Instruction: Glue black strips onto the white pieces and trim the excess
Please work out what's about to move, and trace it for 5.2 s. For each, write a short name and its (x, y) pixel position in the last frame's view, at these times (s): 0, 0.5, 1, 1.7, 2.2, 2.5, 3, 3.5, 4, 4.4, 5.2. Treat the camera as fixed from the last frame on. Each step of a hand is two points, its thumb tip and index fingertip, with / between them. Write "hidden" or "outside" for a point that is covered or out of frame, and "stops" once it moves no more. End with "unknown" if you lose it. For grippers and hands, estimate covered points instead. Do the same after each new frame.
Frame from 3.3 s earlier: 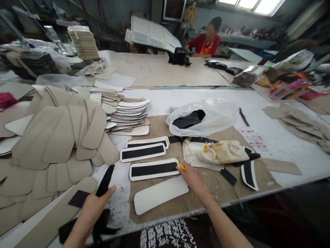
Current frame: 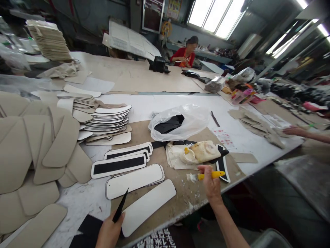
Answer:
yellow glue brush: (207, 176) (208, 155) (199, 156) (156, 207) (158, 206) (175, 197) (181, 197) (163, 216) (158, 214) (165, 209) (117, 231)
bundle of black strips: (120, 209) (119, 210) (118, 211) (116, 214) (117, 212) (117, 210) (118, 210) (119, 211) (117, 211) (118, 210) outside
white oblong piece: (149, 206) (149, 206) (149, 206) (152, 204) (152, 203) (150, 204) (150, 204) (151, 204) (150, 205) (149, 207) (149, 215)
right hand: (208, 167)/(199, 168) (200, 152)/(199, 154) (196, 156)/(195, 157) (154, 203)/(152, 205) (153, 205)/(153, 205) (171, 195)/(170, 194) (176, 195)/(174, 192) (160, 212)/(157, 208) (156, 210)/(154, 209) (163, 208)/(161, 206) (102, 244)/(105, 245)

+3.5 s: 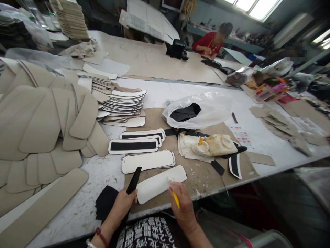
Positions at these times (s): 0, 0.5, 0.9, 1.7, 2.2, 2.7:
yellow glue brush: (175, 195) (170, 192) (177, 190) (138, 196) (122, 229) (154, 201)
bundle of black strips: (133, 184) (131, 184) (132, 183) (82, 206) (69, 218) (104, 210)
white oblong piece: (161, 184) (161, 184) (161, 186) (161, 191) stops
left hand: (138, 189)/(134, 202) (137, 189)/(134, 201) (136, 189)/(134, 201) (96, 211)/(108, 201) (85, 206)/(97, 201) (121, 216)/(118, 216)
right hand: (172, 191)/(169, 187) (168, 189)/(166, 188) (174, 188)/(172, 186) (126, 204)/(127, 206) (122, 229)/(123, 235) (150, 208)/(155, 213)

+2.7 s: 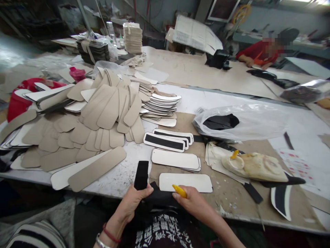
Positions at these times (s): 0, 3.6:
yellow glue brush: (179, 190) (182, 177)
black strip: (162, 198) (178, 183)
right hand: (175, 194)/(179, 201) (184, 179)/(184, 181)

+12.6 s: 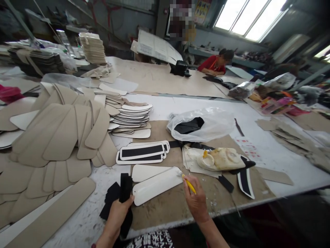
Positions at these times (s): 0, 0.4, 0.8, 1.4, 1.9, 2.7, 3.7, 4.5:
yellow glue brush: (188, 183) (167, 201) (183, 190) (157, 176) (187, 176) (168, 182) (192, 193) (157, 194)
bundle of black strips: (125, 190) (125, 189) (130, 196) (130, 168) (129, 169) (129, 172) (103, 191) (130, 196)
white oblong piece: (157, 185) (158, 185) (164, 198) stops
left hand: (134, 195)/(132, 200) (134, 194)/(132, 198) (139, 203)/(136, 206) (136, 173)/(133, 177) (135, 176)/(133, 178) (134, 177)/(133, 179) (112, 201)/(105, 210) (138, 204)/(135, 213)
right hand: (185, 182)/(183, 178) (166, 200)/(162, 195) (182, 190)/(179, 187) (156, 173)/(153, 173) (184, 174)/(183, 170) (166, 180)/(164, 176) (188, 194)/(187, 199) (155, 191)/(153, 193)

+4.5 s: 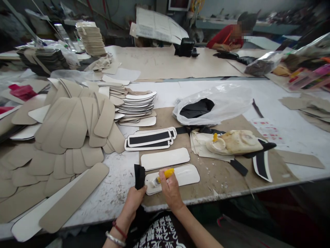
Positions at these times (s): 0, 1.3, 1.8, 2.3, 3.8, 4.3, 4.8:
yellow glue brush: (164, 176) (208, 191) (166, 183) (126, 210) (131, 192) (167, 185) (165, 191)
bundle of black strips: (139, 178) (139, 179) (106, 193) (82, 204) (103, 194) (112, 199) (126, 183)
white oblong piece: (173, 179) (170, 181) (168, 184) stops
black strip: hidden hidden hidden hidden hidden (148, 182) (164, 199)
left hand: (147, 185)/(145, 193) (146, 186)/(145, 197) (119, 196)/(125, 195) (93, 197)/(104, 188) (114, 198)/(124, 186) (122, 205)/(124, 203) (137, 189)/(136, 199)
right hand: (161, 173)/(160, 175) (204, 189)/(202, 183) (158, 187)/(157, 189) (119, 216)/(127, 221) (122, 197)/(130, 205) (154, 183)/(156, 191) (166, 194)/(168, 198)

